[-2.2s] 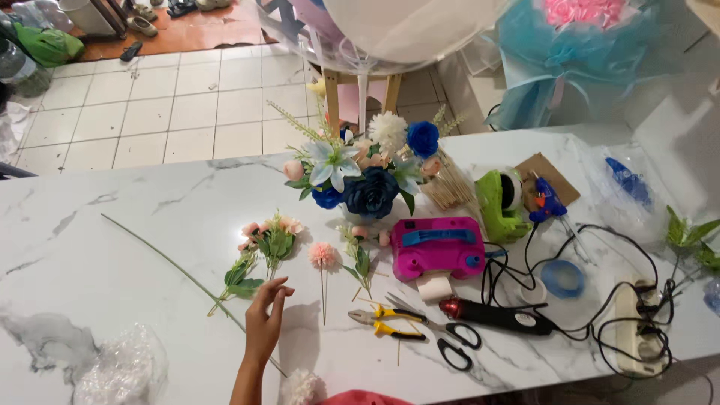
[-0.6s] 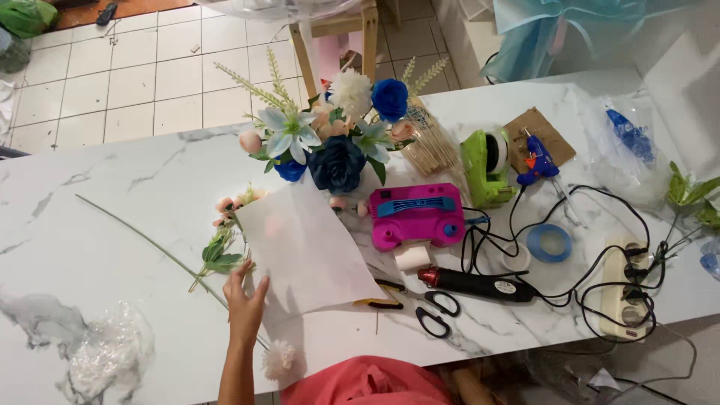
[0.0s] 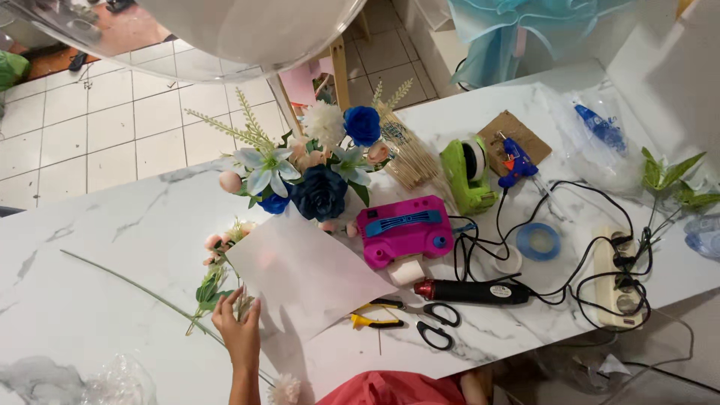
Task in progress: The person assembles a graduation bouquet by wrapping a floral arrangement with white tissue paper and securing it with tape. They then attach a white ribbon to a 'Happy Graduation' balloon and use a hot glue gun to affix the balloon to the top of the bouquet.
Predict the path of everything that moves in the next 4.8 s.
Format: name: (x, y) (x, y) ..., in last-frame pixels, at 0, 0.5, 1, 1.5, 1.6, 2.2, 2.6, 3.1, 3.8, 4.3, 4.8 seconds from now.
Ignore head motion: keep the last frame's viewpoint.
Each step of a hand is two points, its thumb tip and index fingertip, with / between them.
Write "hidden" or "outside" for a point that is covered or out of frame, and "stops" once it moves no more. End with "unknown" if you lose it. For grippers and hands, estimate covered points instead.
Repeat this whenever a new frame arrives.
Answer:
white tissue paper sheet: (304, 273) (254, 307) (208, 310) (149, 315) stops
white tissue paper sheet: hidden (459, 338) (298, 270) (307, 279) (308, 280) (321, 296) (325, 293) (310, 304) (302, 282) (331, 280) (331, 285)
left hand: (255, 302)/(243, 290) (274, 293)/(252, 278) (247, 328)/(243, 304) (264, 302)/(241, 297) (264, 299)/(238, 290) (265, 327)/(250, 322) (314, 292)/(300, 292) (293, 305)/(276, 303) (290, 304)/(290, 299) (308, 310)/(323, 306) (307, 299)/(322, 292)

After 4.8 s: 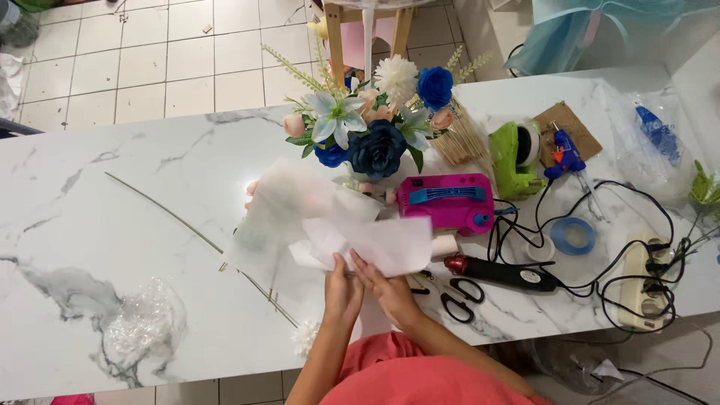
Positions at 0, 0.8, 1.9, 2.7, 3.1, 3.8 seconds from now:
white tissue paper sheet: (366, 244) (350, 227) (358, 210) (370, 167) (403, 163) (485, 161)
blue and white flower bouquet with balloon: (369, 121) (369, 121) (369, 121) (369, 121) (401, 110) (383, 116)
left hand: (339, 254)/(353, 251) (344, 240)/(373, 233) (383, 232)/(387, 231) (376, 183)/(373, 173) (374, 186)/(372, 170) (359, 173)/(360, 169)
right hand: (371, 262)/(362, 251) (378, 256)/(377, 264) (377, 240)/(374, 244) (378, 185)/(380, 182) (394, 182)/(396, 182) (446, 177)/(453, 163)

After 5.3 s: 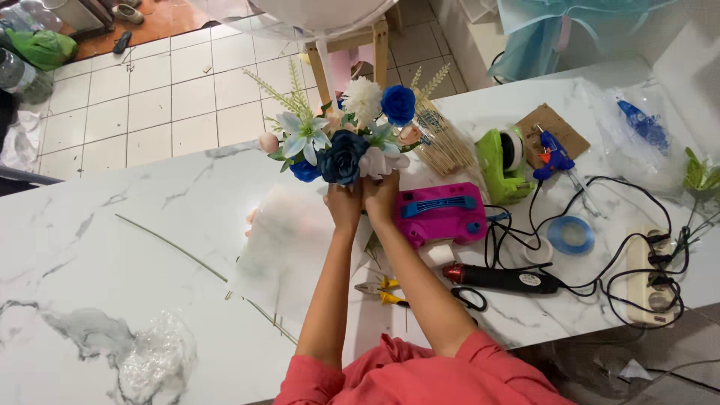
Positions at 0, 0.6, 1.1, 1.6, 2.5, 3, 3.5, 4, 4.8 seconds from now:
white tissue paper sheet: (290, 250) (290, 250) (290, 250) (290, 250) (290, 250) (305, 247) (332, 252) (332, 272) (309, 270)
left hand: (353, 176)/(352, 181) (353, 175)/(355, 184) (343, 190)/(344, 176) (349, 185)/(350, 183) (349, 196)/(336, 180) (301, 269)/(280, 256) (296, 273)/(253, 266) (284, 292)/(259, 270) (288, 308)/(282, 306)
right hand: (360, 164)/(375, 154) (367, 164)/(380, 163) (381, 163)/(383, 164) (374, 171)/(380, 163) (368, 190)/(389, 170) (364, 255)/(353, 238) (394, 254)/(385, 246) (396, 277)/(390, 278) (365, 268)/(364, 266)

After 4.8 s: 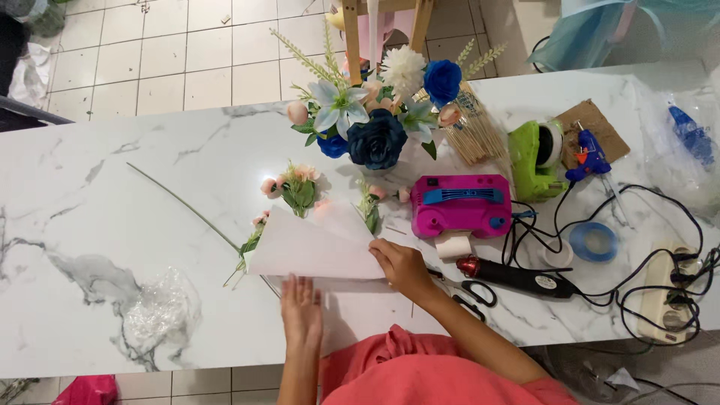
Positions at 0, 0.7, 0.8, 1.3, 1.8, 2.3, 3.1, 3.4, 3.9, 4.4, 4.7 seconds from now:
white tissue paper sheet: (317, 247) (327, 244) (329, 243) (344, 249) (349, 251) (355, 252) (379, 236) (385, 244) (383, 231) (373, 225) (362, 222)
left hand: (291, 282)/(285, 279) (316, 257)/(333, 252) (314, 258)/(335, 249) (337, 263)/(329, 254) (343, 258)/(323, 262) (350, 259)/(331, 259) (352, 261)/(372, 256) (349, 256)/(361, 238) (362, 241)/(377, 228) (364, 231)/(377, 220) (379, 228)/(382, 221)
right hand: (373, 252)/(373, 250) (393, 283)/(383, 273) (395, 281)/(387, 272) (410, 262)/(414, 273) (420, 267)/(424, 268) (422, 267)/(435, 272) (396, 255)/(381, 248) (395, 268)/(378, 253) (400, 247)/(403, 278) (397, 248)/(403, 265) (385, 255)/(386, 260)

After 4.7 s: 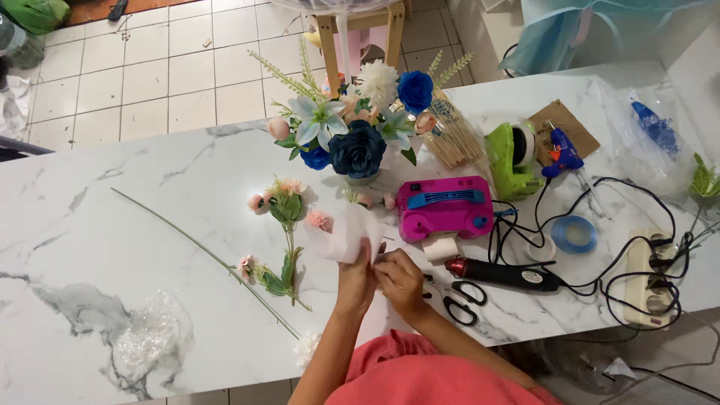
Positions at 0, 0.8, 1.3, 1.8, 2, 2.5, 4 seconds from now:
white tissue paper sheet: (347, 232) (329, 234) (341, 198) (342, 183) (344, 178) (344, 170) (344, 176)
left hand: (365, 237)/(368, 230) (365, 242)/(362, 221) (353, 202)/(342, 183) (346, 179)/(338, 157) (343, 181)/(339, 166) (336, 176)/(327, 160) (326, 169)/(320, 161)
right hand: (372, 263)/(373, 267) (353, 236)/(356, 238) (352, 186)/(353, 188) (361, 178)/(370, 176) (364, 176)/(367, 172) (357, 171)/(361, 187) (362, 181)/(361, 167)

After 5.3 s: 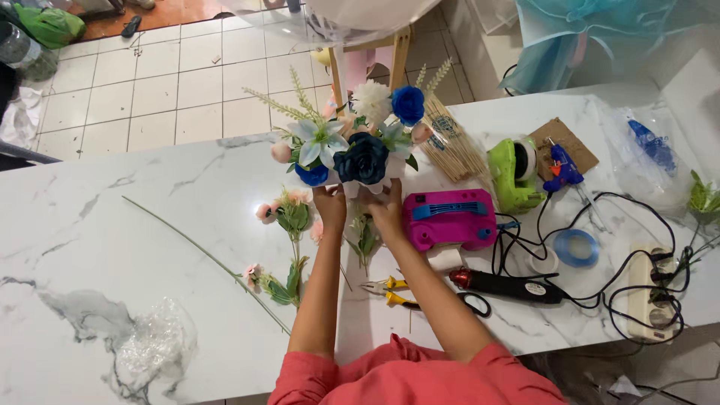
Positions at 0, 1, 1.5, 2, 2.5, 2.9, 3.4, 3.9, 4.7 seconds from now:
blue and white flower bouquet with balloon: (353, 137) (352, 129) (352, 131) (355, 130) (366, 129) stops
left hand: (343, 185)/(326, 166) (339, 184)/(328, 164) (342, 178)/(327, 163) (343, 181)/(332, 165) (358, 192)/(337, 165) (345, 172)/(341, 174) (346, 174)/(341, 161) (348, 170)/(336, 158) (348, 173)/(335, 158)
right hand: (369, 197)/(390, 168) (385, 172)/(387, 161) (383, 177)/(389, 172) (382, 182)/(389, 165) (377, 175)/(387, 164) (386, 173)/(394, 158) (392, 172)/(395, 160) stops

